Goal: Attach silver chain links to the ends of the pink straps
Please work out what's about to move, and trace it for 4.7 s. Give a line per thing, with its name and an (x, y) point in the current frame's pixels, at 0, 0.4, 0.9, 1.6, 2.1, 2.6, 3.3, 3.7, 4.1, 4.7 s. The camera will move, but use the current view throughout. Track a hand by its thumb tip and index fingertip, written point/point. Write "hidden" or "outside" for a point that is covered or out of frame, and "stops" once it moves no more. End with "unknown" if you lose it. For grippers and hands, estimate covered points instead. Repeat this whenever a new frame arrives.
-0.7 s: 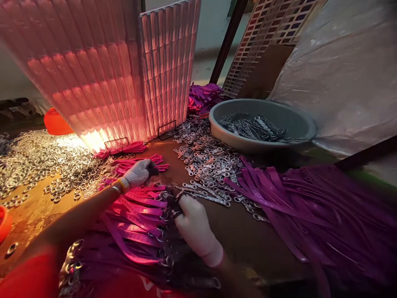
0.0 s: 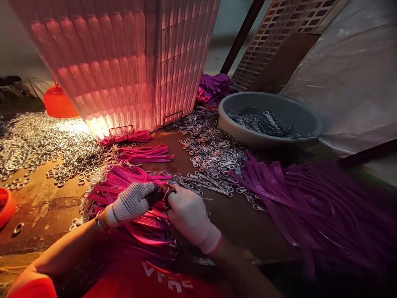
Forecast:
pink strap: (152, 201) (147, 207) (143, 182) hidden hidden hidden hidden hidden hidden hidden
pink strap: hidden hidden hidden hidden hidden hidden (148, 156) (148, 192) (146, 209) (140, 221)
silver chain link: (167, 192) (161, 194) (175, 197) hidden hidden hidden hidden hidden hidden hidden
silver chain link: hidden hidden hidden (197, 180) (161, 201) (159, 205) (184, 200) (167, 188) (164, 200) (157, 214)
left hand: (160, 196)/(154, 203) (155, 198)/(153, 206) (124, 185)/(126, 186) (142, 176)/(157, 188) (151, 194)/(155, 191) (154, 198)/(149, 206) (179, 156)/(175, 155) (160, 182)/(152, 192) (157, 204)/(151, 211) (149, 214)/(149, 222)
right hand: (175, 201)/(170, 202) (173, 205)/(166, 201) (179, 209)/(176, 208) (203, 180)/(201, 180) (166, 206)/(154, 195) (168, 213)/(162, 211) (189, 207)/(181, 207) (175, 198)/(171, 202) (170, 211)/(168, 212) (163, 221)/(163, 219)

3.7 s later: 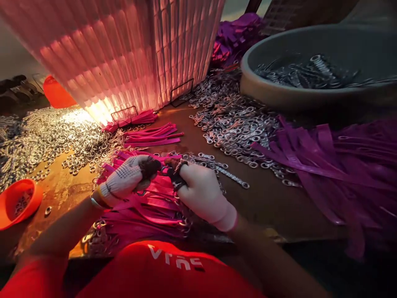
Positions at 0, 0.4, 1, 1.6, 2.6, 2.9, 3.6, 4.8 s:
pink strap: (149, 175) (149, 192) (146, 204) (145, 167) hidden hidden hidden hidden
silver chain link: (171, 170) (168, 182) (162, 196) hidden hidden hidden hidden hidden
silver chain link: hidden hidden hidden hidden (215, 156) (166, 178) (160, 186) (211, 163)
left hand: (160, 163)/(154, 175) (161, 186)/(155, 194) (154, 197)/(155, 204) (127, 170)/(130, 167) (145, 171)/(149, 161) (151, 174)/(153, 167) (157, 187)/(164, 184) (176, 140)/(175, 143)
right hand: (180, 179)/(176, 183) (175, 192)/(174, 193) (170, 202)/(169, 200) (216, 162)/(213, 160) (212, 155)/(209, 153) (164, 182)/(154, 168) (171, 194)/(153, 190) (211, 169)/(200, 164)

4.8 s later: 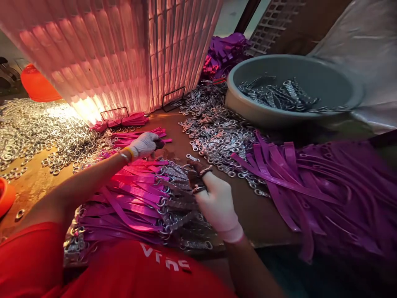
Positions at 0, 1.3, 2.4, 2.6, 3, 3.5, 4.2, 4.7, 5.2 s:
pink strap: (152, 142) (132, 212) hidden hidden hidden hidden hidden hidden hidden
pink strap: hidden hidden hidden hidden hidden (139, 145) (134, 170) (132, 196) (127, 206)
silver chain link: (194, 172) (147, 198) hidden hidden hidden hidden hidden hidden hidden
silver chain link: (194, 196) (194, 196) (208, 176) (175, 191) (136, 210) (174, 195) (161, 172) (146, 191) (138, 199)
left hand: (163, 146)/(163, 149) (141, 202)/(138, 210) (125, 194)/(125, 173) (126, 198)/(123, 174) (135, 206)/(140, 189) (167, 153)/(169, 154) (151, 160)/(147, 169) (143, 192)/(138, 197) (137, 200)/(137, 205)
right hand: (193, 178)/(183, 173) (153, 204)/(152, 200) (206, 177)/(201, 171) (175, 193)/(168, 179) (158, 211)/(151, 216) (178, 198)/(173, 201) (172, 188)/(161, 182) (155, 190)/(156, 192) (154, 201)/(152, 198)

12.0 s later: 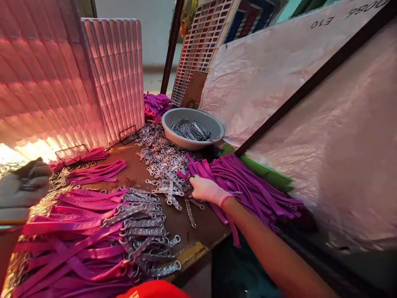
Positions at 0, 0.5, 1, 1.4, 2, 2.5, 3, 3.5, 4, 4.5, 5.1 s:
pink strap: hidden hidden hidden hidden hidden hidden (91, 184) (105, 178) (104, 190) (101, 209) (101, 211)
silver chain link: hidden hidden hidden (126, 187) (112, 199) (114, 198) (113, 200) (113, 194) (113, 188) (108, 199) (110, 199)
right hand: (192, 192)/(190, 186) (159, 185)/(155, 179) (138, 202)/(132, 196) (128, 190)/(118, 185) (114, 197)/(111, 200) (122, 199)/(124, 200) (118, 203)/(120, 202) (119, 173)/(121, 171) (112, 191)/(110, 191) (120, 205)/(112, 208) (120, 204)/(114, 203)

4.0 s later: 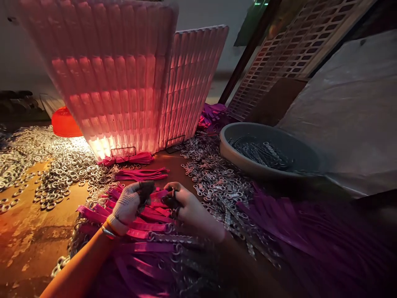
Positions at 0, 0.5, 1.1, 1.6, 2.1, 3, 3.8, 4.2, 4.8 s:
pink strap: (155, 196) (150, 215) (148, 216) (142, 217) (144, 204) hidden hidden hidden hidden
silver chain link: (166, 197) (161, 208) (161, 208) (156, 210) (190, 212) hidden hidden hidden hidden
silver chain link: hidden hidden hidden hidden hidden (169, 214) (191, 223) (182, 219) (197, 204)
left hand: (153, 190)/(156, 187) (155, 203)/(150, 214) (159, 212)/(157, 217) (159, 214)/(155, 220) unknown
right hand: (165, 200)/(162, 200) (171, 219)/(161, 218) (170, 217)/(163, 213) (161, 220)/(160, 216) (207, 225)/(201, 222) (165, 221)/(162, 213) (184, 221)/(180, 205) (185, 225)/(182, 220) (199, 212)/(191, 212)

